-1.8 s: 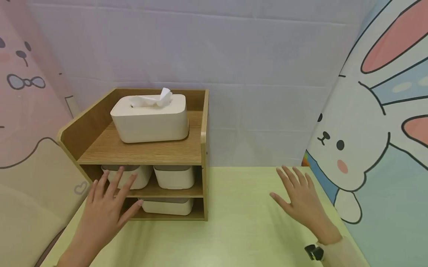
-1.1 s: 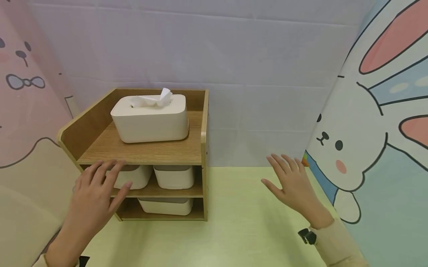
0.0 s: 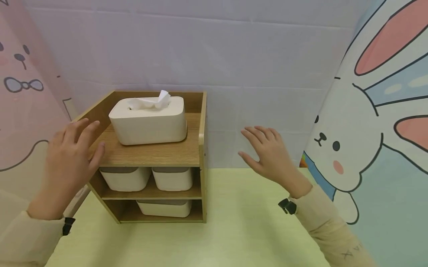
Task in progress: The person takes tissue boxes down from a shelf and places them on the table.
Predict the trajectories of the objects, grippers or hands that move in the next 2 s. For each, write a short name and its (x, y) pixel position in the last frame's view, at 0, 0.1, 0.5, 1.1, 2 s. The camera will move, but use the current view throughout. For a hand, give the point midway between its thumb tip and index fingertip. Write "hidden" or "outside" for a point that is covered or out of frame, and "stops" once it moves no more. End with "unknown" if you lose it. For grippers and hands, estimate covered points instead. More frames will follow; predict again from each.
left hand: (98, 132) (94, 128) (82, 118) (84, 113) (87, 119)
right hand: (240, 142) (236, 139) (223, 128) (201, 113) (173, 114)

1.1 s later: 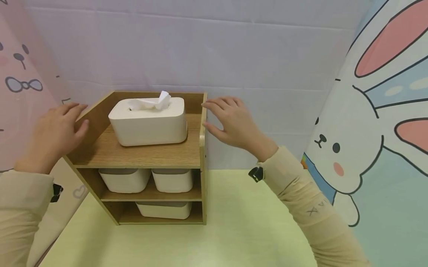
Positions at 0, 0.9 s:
right hand: (202, 114) (174, 115)

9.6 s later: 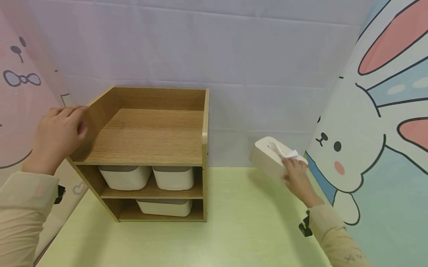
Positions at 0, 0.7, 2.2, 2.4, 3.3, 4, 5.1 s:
white tissue box: (276, 158) (290, 176) (301, 184) stops
right hand: (282, 168) (293, 182) (298, 193) (297, 193) (298, 189) (284, 180) (243, 188)

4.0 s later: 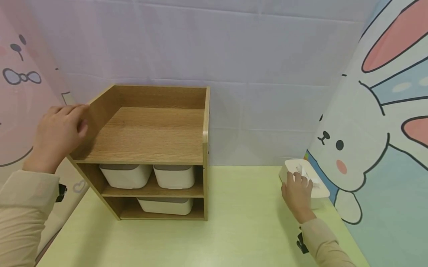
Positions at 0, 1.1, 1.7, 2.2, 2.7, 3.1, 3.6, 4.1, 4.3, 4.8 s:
right hand: (286, 179) (244, 187) (221, 204) (206, 213) (188, 209) (177, 197) (169, 182) (169, 177) (168, 175) (167, 173)

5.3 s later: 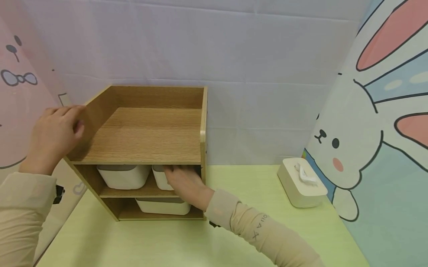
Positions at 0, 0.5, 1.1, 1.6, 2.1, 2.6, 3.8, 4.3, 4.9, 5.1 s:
white tissue box: (173, 177) (172, 178) (173, 179) (174, 181) (175, 182) (175, 184) (174, 191) (174, 195) (177, 199) (180, 200)
right hand: (166, 173) (169, 181) (166, 180) (165, 182) (168, 187) (172, 191) (180, 202) (186, 209) (194, 218) (199, 219)

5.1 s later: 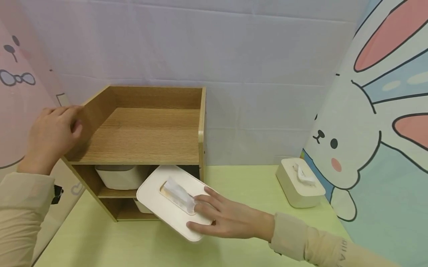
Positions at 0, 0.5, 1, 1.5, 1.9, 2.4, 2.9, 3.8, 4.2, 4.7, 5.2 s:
white tissue box: (178, 201) (188, 208) (201, 218) (214, 227) (226, 230) (237, 224) (246, 211) (259, 199) (262, 194) (265, 189) (267, 182)
right hand: (197, 220) (211, 228) (224, 238) (237, 247) (246, 261) (255, 245) (260, 229) (264, 213) (266, 209) (266, 203) (268, 196)

